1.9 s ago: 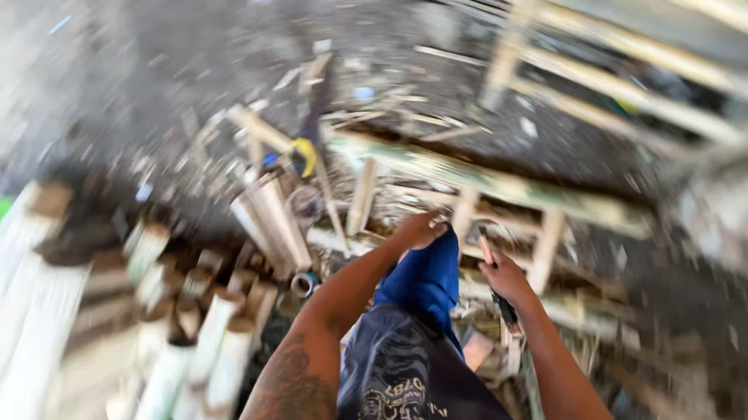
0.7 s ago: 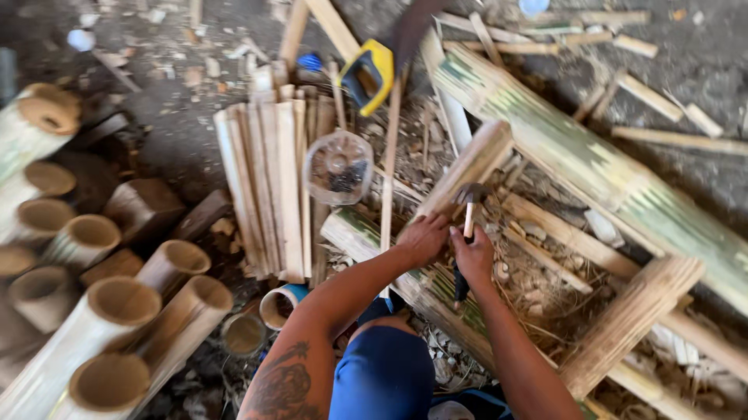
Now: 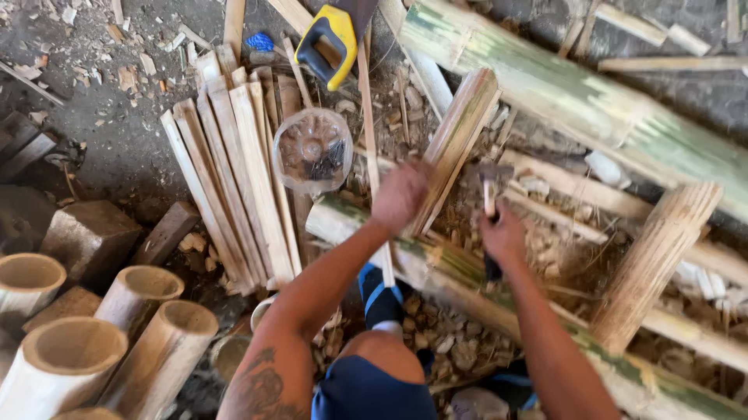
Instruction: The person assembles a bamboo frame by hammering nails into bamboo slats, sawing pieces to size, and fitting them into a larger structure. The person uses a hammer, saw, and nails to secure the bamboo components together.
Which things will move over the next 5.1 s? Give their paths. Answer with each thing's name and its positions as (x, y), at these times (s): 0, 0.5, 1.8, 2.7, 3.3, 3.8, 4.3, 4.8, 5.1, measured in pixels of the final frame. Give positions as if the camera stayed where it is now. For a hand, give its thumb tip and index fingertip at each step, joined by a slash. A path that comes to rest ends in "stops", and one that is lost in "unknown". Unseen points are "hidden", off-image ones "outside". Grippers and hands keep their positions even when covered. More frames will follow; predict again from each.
thin bamboo slat: (373, 169) (437, 170) (647, 254) (650, 210) (662, 190) (661, 191) (666, 189) (657, 190) (498, 127)
left hand: (417, 183)/(415, 179) (433, 155)/(440, 143) (651, 254)/(660, 221) (639, 233)/(637, 207) (653, 203)/(641, 198) (646, 205)/(640, 197) (653, 204)/(644, 197) (658, 190)/(649, 182) (528, 123)/(529, 107)
right hand: (477, 208)/(491, 209) (520, 211)/(525, 191) (684, 231)/(675, 230) (695, 196)/(697, 188) (664, 203)/(679, 207) (664, 205)/(677, 213) (667, 204)/(681, 212) (683, 213)/(684, 204) (689, 153)/(697, 149)

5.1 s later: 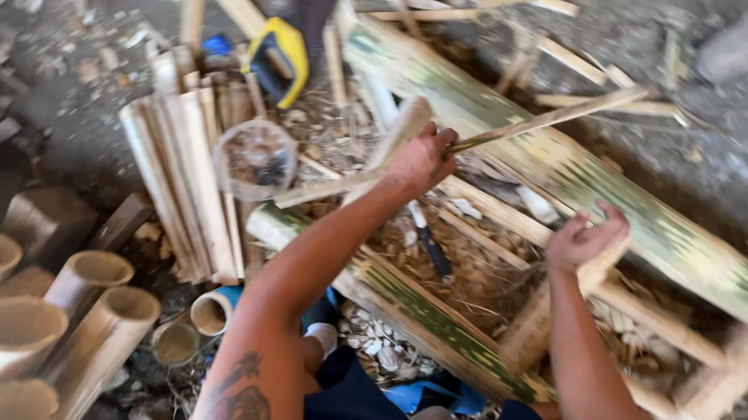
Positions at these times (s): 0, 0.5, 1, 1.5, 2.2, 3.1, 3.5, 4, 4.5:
hand saw with yellow handle: (292, 41) (297, 17) (322, 14) (415, 4) (379, 102) (378, 104) (382, 112) (374, 77) (358, 42)
thin bamboo slat: (421, 160) (292, 204) (280, 209) (290, 61) (307, 63) (318, 89) (317, 91) (319, 93) (312, 86)
left hand: (449, 159)/(452, 143) (320, 205)/(326, 188) (331, 216)/(342, 194) (337, 42)/(346, 32) (350, 37)/(354, 31) (360, 50)/(359, 53) (361, 54)/(357, 52) (361, 60)/(357, 56) (362, 53)/(359, 51)
right hand: (588, 205)/(598, 202) (265, 86)/(267, 61) (278, 104)/(300, 76) (398, 86)/(402, 84) (379, 154)/(384, 147) (387, 188)/(393, 171) (383, 164)/(392, 149) (379, 152)/(389, 138) (379, 136)/(386, 117)

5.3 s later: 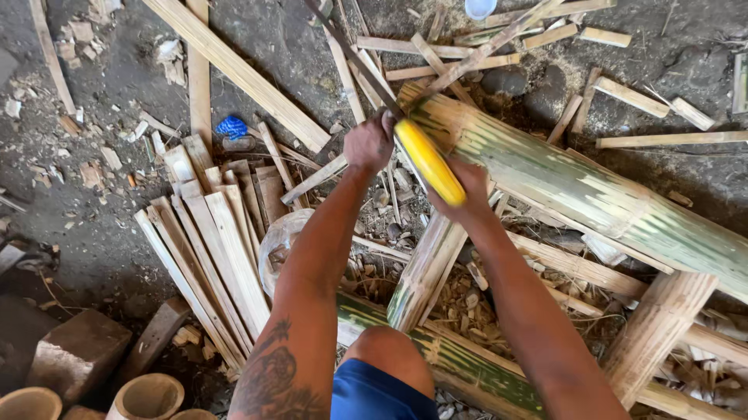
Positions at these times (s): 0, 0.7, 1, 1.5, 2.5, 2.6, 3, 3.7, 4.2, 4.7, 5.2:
hand saw with yellow handle: (395, 112) (445, 131) (456, 137) (446, 190) (418, 121) (435, 137) (464, 179) (444, 191) (466, 235) (457, 208) (429, 133)
thin bamboo slat: (341, 163) (338, 143) (287, 123) (333, 148) (333, 152) (337, 148) (316, 73) (330, 151) (340, 156) (332, 159) (346, 147)
left hand: (393, 120)/(385, 114) (387, 114)/(374, 111) (350, 79)/(339, 64) (401, 104)/(394, 122) (403, 115)/(394, 119) (407, 109)/(394, 106) (231, 35)/(226, 36) (387, 115)/(377, 106) (401, 114)/(388, 126) (399, 114)/(382, 132) (337, 160)/(338, 169)
right hand: (433, 197)/(439, 184) (464, 207)/(465, 196) (470, 212)/(473, 202) (465, 253)/(468, 246) (446, 198)/(448, 190) (460, 215)/(464, 203) (480, 277)/(481, 273) (465, 267)/(465, 264) (485, 298)/(488, 288) (475, 257)/(477, 246) (456, 202)/(454, 195)

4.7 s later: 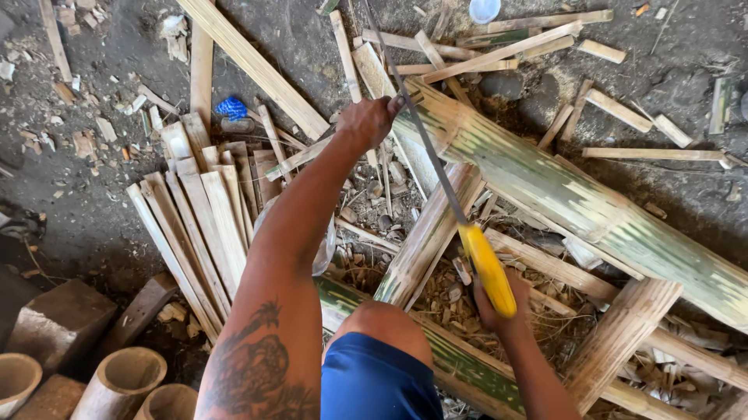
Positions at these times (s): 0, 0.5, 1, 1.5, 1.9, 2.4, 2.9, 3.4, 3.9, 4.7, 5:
claw hammer with black grip: (468, 285) (468, 285) (468, 285) (468, 285) (468, 285) (468, 285) (468, 285) (472, 293) (448, 404) (381, 373) (382, 388)
hand saw with yellow handle: (451, 198) (431, 123) (434, 157) (445, 190) (424, 123) (416, 97) (557, 141) (554, 176) stops
thin bamboo slat: (333, 141) (348, 129) (412, 92) (425, 98) (430, 96) (440, 90) (414, 132) (417, 262) (388, 319) (358, 301) (358, 301)
left hand: (403, 102)/(384, 118) (338, 142)/(338, 151) (400, 97)/(387, 125) (408, 103)/(377, 130) (412, 101)/(383, 130) (410, 109)/(388, 130) (386, 157)/(384, 143) (388, 270)/(400, 255) (366, 330)/(385, 321) (304, 219)/(306, 219) (295, 284)/(289, 293)
right hand: (465, 246)/(468, 236) (452, 192)/(451, 184) (453, 230)/(453, 218) (462, 268)/(464, 264) (438, 200)/(441, 192) (431, 175)/(432, 171) (541, 205)/(547, 188) (467, 283)/(482, 270) (445, 359)/(452, 355) (387, 337)/(393, 332) (385, 345)/(392, 338)

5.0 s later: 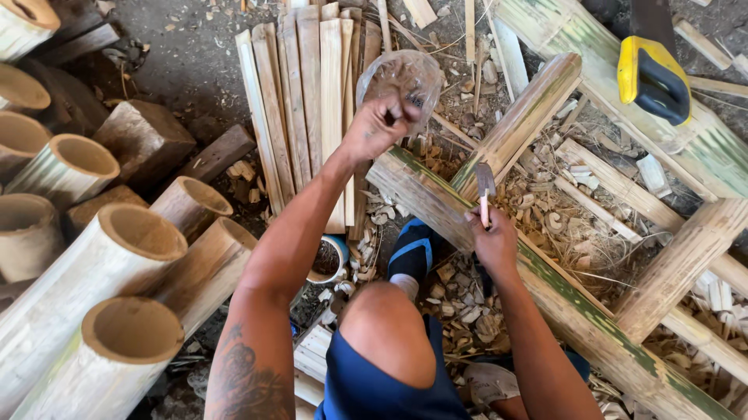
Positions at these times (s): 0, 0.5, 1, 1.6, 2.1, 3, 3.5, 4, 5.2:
claw hammer with black grip: (485, 219) (485, 220) (479, 208) (476, 220) (462, 215) (463, 201) (474, 217) (474, 211) (504, 231)
thin bamboo slat: (438, 187) (438, 187) (438, 187) (444, 191) (441, 189) (437, 187) (435, 186) (435, 186) (453, 199)
left hand: (400, 126)/(397, 128) (398, 97)/(397, 100) (404, 103)/(406, 100) (414, 168)/(414, 166) (412, 171)/(411, 168) (412, 174)/(415, 166) (383, 151)/(397, 146) (397, 117)/(396, 119) (448, 195)/(452, 193)
right hand: (469, 215)/(475, 212) (469, 219)/(472, 220) (464, 212)/(466, 213) (467, 228)/(480, 203) (463, 227)/(473, 194) (455, 210)/(468, 173) (466, 227)/(478, 229) (461, 222)/(474, 221) (496, 241)/(499, 224)

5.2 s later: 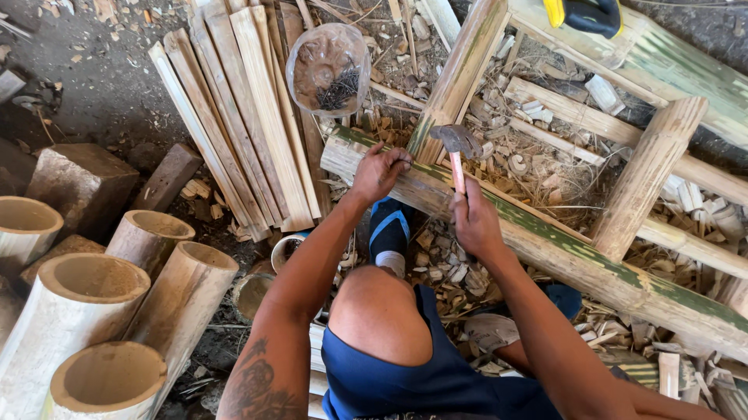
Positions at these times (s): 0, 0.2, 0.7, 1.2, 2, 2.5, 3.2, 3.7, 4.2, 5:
claw hammer with black grip: (459, 184) (460, 191) (442, 200) (452, 192) (435, 178) (436, 179) (436, 177) (436, 178) (442, 175) (502, 224)
thin bamboo slat: (411, 165) (412, 166) (408, 165) (412, 164) (389, 154) (389, 154) (389, 154) (389, 154) (389, 154) (422, 165)
left hand: (405, 162)/(408, 159) (405, 166)/(407, 162) (406, 167)/(405, 163) (406, 167)/(409, 163) (334, 91)/(340, 87) (341, 85)/(344, 83) (330, 72)/(331, 72) (336, 88)/(335, 89) (351, 82)/(353, 81) (452, 183)/(453, 180)
right hand: (458, 197)/(458, 179) (455, 208)/(460, 182) (445, 217)/(450, 199) (447, 208)/(447, 203) (429, 187)/(441, 186) (427, 190)/(443, 190) (428, 190)/(443, 191) (428, 190)/(443, 189) (434, 187)/(439, 182) (500, 222)/(495, 223)

